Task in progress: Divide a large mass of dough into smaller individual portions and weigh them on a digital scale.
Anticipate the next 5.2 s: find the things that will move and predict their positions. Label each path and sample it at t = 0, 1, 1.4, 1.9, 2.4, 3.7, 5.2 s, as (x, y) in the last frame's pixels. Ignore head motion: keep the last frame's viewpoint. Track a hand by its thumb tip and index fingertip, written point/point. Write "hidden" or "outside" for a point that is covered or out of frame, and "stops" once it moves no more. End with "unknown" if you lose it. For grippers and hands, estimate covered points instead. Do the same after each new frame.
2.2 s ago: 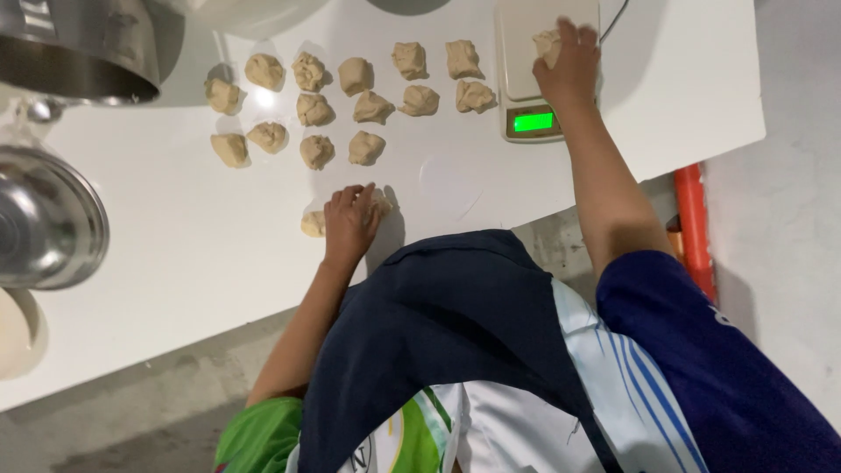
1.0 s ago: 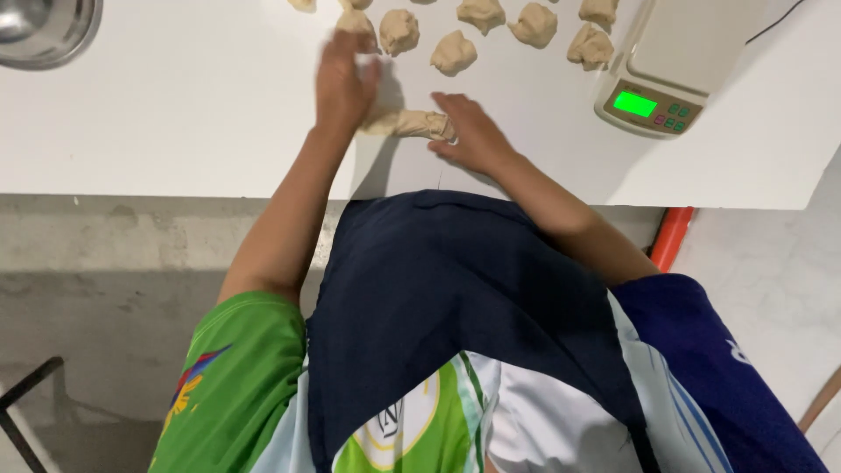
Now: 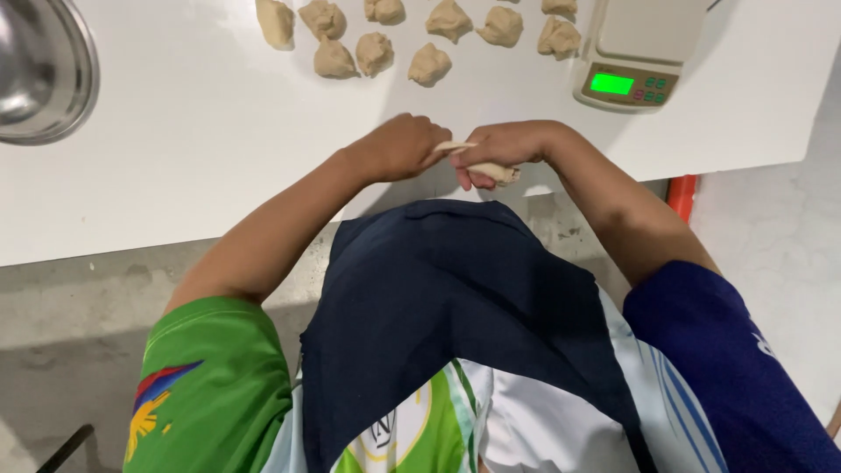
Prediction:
dough log, divided down to one portion: (444, 147) (409, 132) (409, 132) (409, 132) (419, 141) (453, 147) (488, 119)
small oblong dough lump: (494, 171) (646, 15) (646, 15) (636, 13) (476, 70) stops
small rounded dough lump: hidden hidden hidden hidden hidden (505, 175) (625, 15)
left hand: (440, 154)/(434, 151) (425, 133)/(427, 102) (413, 118)/(417, 93) (418, 126)/(421, 102) (414, 146)/(411, 117) (462, 156)/(466, 159) (482, 124)/(496, 100)
right hand: (461, 164)/(473, 184) (699, 64)/(716, 30) (696, 69)/(704, 46) (622, 31)/outside (485, 83)/(487, 47) (480, 165)/(488, 196) (526, 115)/(531, 49)

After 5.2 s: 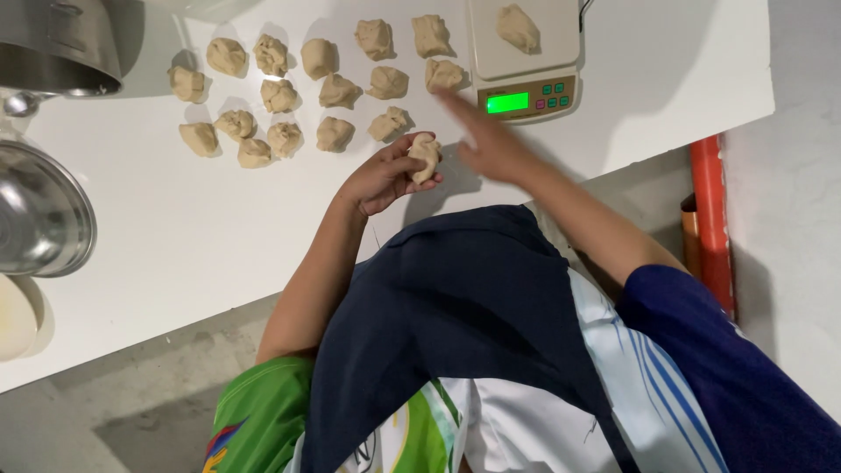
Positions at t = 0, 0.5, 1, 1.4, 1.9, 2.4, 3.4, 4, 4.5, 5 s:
dough log, divided down to one portion: (423, 159) (482, 64) (520, 26) (520, 26) (512, 26) (541, 7) (496, 41) (414, 108) (476, 174) (470, 183)
small rounded dough lump: (518, 29) (543, 24) (582, 87) (429, 156) hidden hidden (442, 86) (323, 148) (488, 75) (522, 72)
left hand: (420, 165)/(432, 135) (491, 82)/(477, 49) (507, 69)/(487, 6) (423, 118)/(428, 139) (511, 48)/outside (513, 27)/(506, 14) (450, 48)/(453, 56) (316, 122)/(332, 121) (500, 60)/(489, 47) (451, 129)/(455, 132)
right hand: (462, 142)/(443, 86) (533, 38)/(541, 10) (564, 106)/(581, 70) (495, 119)/(490, 96) (518, 19)/(516, 6) outside (498, 45)/(505, 1) (421, 115)/(412, 92) (481, 175)/(466, 162) (480, 185)/(467, 168)

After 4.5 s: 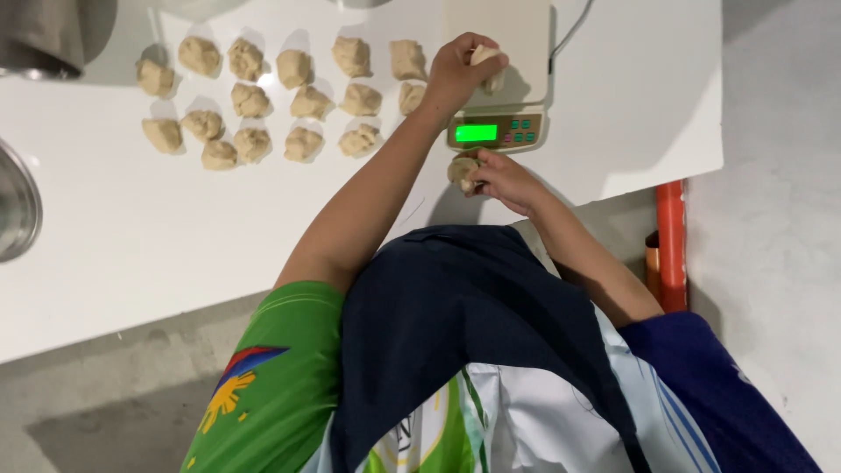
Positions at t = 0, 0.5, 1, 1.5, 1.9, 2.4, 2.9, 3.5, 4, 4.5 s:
dough log, divided down to one portion: (464, 172) (457, 179) (424, 178) (438, 159) (422, 149) (416, 151) (411, 158) (403, 152) (404, 134) (472, 91)
small rounded dough lump: (488, 67) (521, 60) (521, 60) (521, 60) (521, 60) (521, 60) (521, 60) (521, 60) (521, 60) (548, 71)
left hand: (499, 63)/(491, 50) (445, 124)/(449, 128) (432, 137)/(445, 167) (457, 157)/(454, 171) (430, 128)/(443, 132) (417, 115)/(432, 135) (420, 133)/(427, 140) (414, 131)/(422, 128) (408, 140)/(411, 118) (482, 105)/(465, 65)
right hand: (469, 174)/(456, 160) (467, 183)/(456, 165) (431, 181)/(430, 163) (478, 146)/(474, 141) (529, 72)/(521, 44) (553, 65)/(550, 50) (523, 76)/(536, 55) (536, 82)/(526, 76) (573, 84)/(563, 70) (503, 97)/(519, 51)

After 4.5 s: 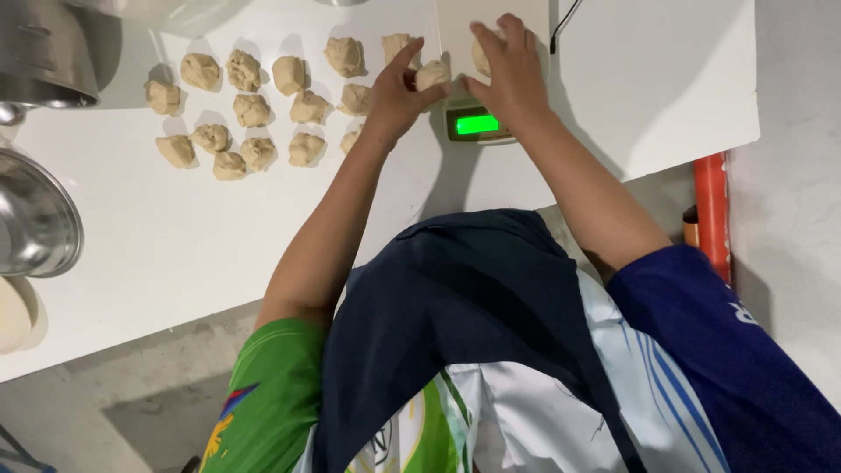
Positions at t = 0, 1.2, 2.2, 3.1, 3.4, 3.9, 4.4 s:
dough log, divided down to one portion: (432, 78) (498, 40) (420, 134) (340, 177) (363, 170) (323, 175) (265, 170)
small rounded dough lump: (485, 54) (377, 136) (177, 210) (142, 227) (207, 184) stops
left hand: (445, 90)/(424, 49) (368, 109)/(379, 121) (226, 185)/(191, 181) (231, 195)/(209, 180) (235, 179)/(182, 163) (312, 230)/(310, 223) (293, 238)/(290, 231)
right hand: (470, 77)/(476, 26) (514, 31)/(515, 3) (422, 148)/(406, 125) (351, 187)/(332, 160) (367, 175)/(359, 152) (322, 161)/(315, 160) (284, 177)/(261, 152)

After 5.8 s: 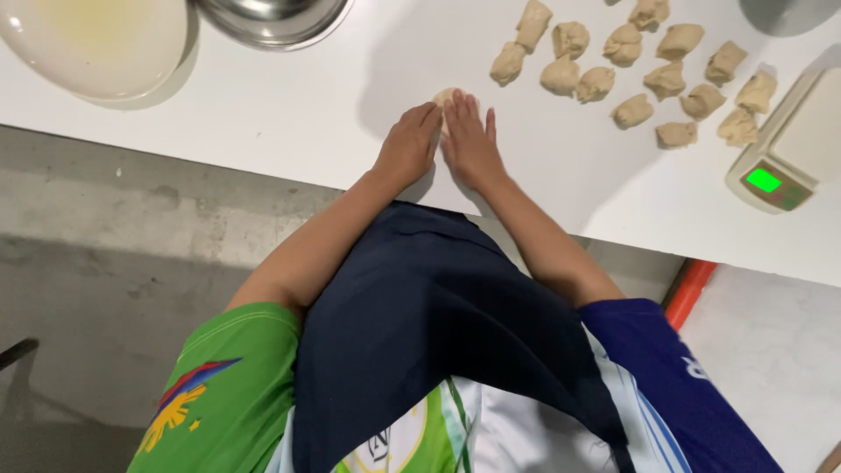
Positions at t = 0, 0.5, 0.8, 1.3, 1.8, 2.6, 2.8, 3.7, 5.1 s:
dough log, divided down to one portion: (447, 106) (452, 100) (455, 98) (457, 105) (465, 111) (460, 107) (465, 110) (472, 116) (461, 115)
left hand: (428, 143)/(439, 109) (443, 149)/(444, 100) (444, 140)/(449, 99) (459, 142)/(463, 101) (462, 141)/(463, 96) (449, 177)/(453, 139) (446, 120)/(446, 110) (457, 118)/(469, 89) (450, 117)/(450, 101)
right hand: (446, 136)/(451, 99) (445, 151)/(453, 99) (456, 158)/(459, 104) (462, 143)/(462, 99) (471, 143)/(479, 96) (470, 166)/(465, 133) (484, 132)/(482, 115) (489, 117)/(477, 89) (476, 115)/(474, 95)

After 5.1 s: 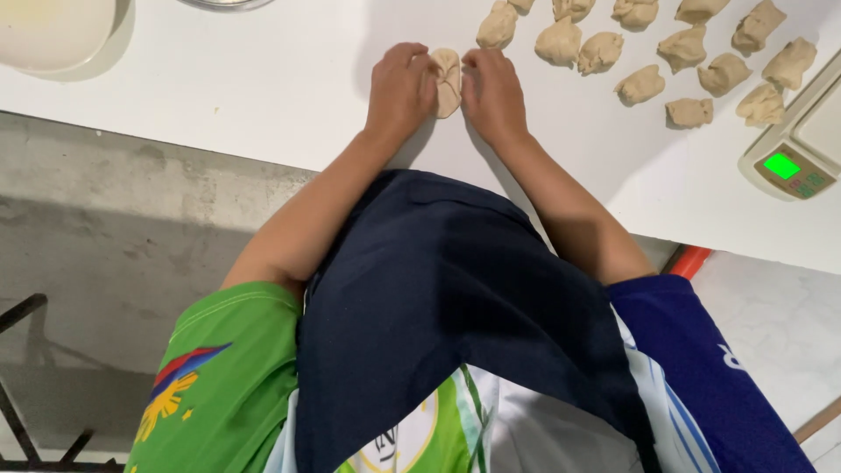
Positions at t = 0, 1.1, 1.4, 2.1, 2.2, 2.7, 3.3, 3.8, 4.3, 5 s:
dough log, divided down to one portion: (447, 83) (449, 95) (448, 113) (442, 77) (439, 30) (394, 13) (432, 15) outside outside outside
left hand: (434, 86)/(434, 66) (441, 103)/(450, 64) (428, 134)/(444, 111) (337, 56)/(326, 17) (337, 57)/(326, 18) (350, 47)/(336, 9) (351, 42)/(335, 3) (358, 43)/(342, 4) stops
right hand: (463, 84)/(461, 60) (458, 105)/(457, 66) (462, 130)/(458, 107) (421, 86)/(418, 73) (409, 44)/(410, 30) (374, 13)/(382, 10) (404, 12)/outside outside outside outside

